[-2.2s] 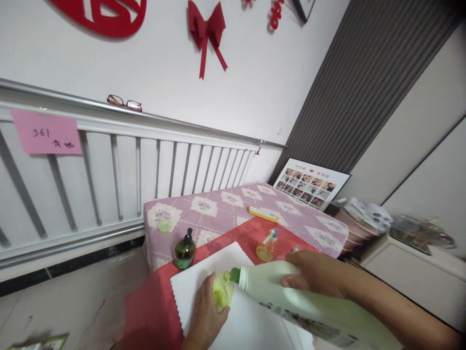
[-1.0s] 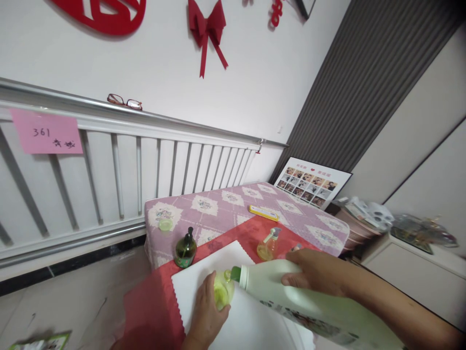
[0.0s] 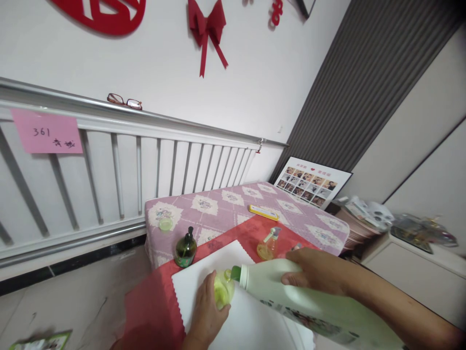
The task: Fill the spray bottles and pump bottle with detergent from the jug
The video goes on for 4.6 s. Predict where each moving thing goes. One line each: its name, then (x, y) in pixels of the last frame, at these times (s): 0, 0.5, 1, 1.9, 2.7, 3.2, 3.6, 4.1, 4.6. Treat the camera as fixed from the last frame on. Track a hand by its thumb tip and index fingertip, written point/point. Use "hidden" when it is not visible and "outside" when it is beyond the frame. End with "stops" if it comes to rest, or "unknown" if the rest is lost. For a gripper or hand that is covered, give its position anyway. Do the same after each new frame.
pale green detergent jug: (313, 302) (313, 302) (313, 303) (312, 301) (310, 302) (307, 301) (307, 302) (292, 287) (234, 246)
right hand: (285, 277)/(287, 275) (285, 277)/(287, 274) (285, 276)/(287, 274) (287, 278)/(287, 274) (285, 277)/(287, 273) (285, 279)/(287, 271) (285, 278)/(287, 274) (289, 263)/(287, 265) (246, 259)/(246, 254)

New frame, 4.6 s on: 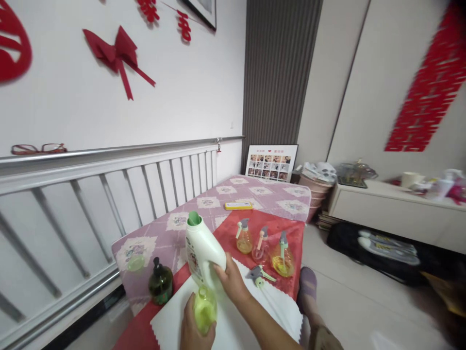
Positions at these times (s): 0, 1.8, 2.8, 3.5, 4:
yellow-green spray bottle body: (205, 310) hidden outside stops
grey trigger spray head with tube: (258, 276) (282, 275) (236, 320) (236, 314) (234, 328)
right hand: (216, 265)/(216, 260) (271, 290)/(265, 277) (236, 338)/(224, 320) (235, 334)/(226, 319) (236, 346)/(223, 327)

